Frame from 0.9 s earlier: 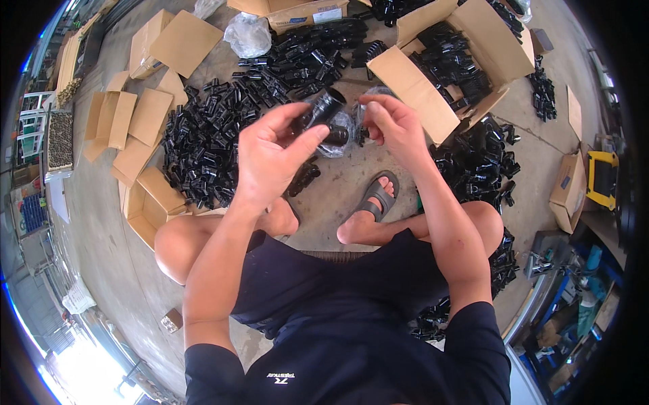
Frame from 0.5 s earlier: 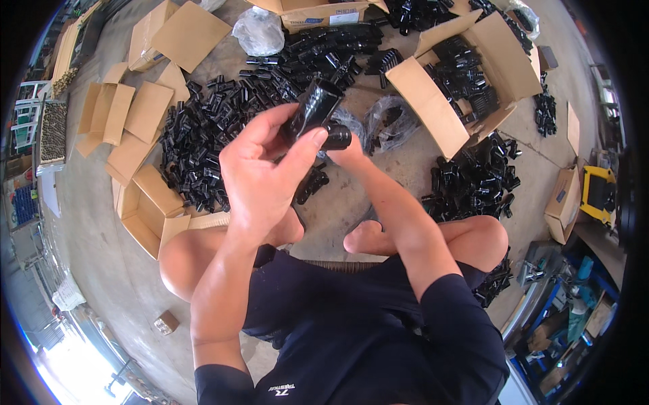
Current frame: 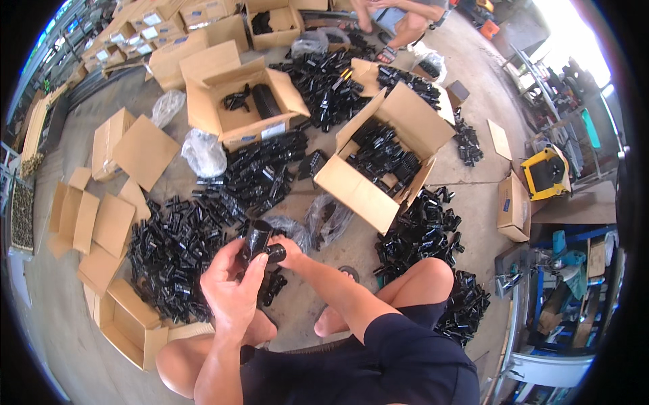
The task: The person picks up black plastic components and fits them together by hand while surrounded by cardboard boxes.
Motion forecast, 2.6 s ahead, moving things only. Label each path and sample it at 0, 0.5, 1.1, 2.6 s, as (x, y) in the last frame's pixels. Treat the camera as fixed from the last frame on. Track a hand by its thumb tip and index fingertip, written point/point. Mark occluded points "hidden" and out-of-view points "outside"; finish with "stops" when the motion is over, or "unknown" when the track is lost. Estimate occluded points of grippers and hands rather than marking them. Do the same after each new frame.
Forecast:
black T-shaped pipe connector: (258, 244) (277, 247) (267, 237) (306, 250)
left hand: (260, 259)/(247, 240) (280, 261)/(268, 244) (270, 252)/(255, 236) (307, 259)/(300, 241)
right hand: (270, 250)/(268, 244) (262, 251)/(263, 247) (279, 253)/(277, 253) (318, 253)/(314, 247)

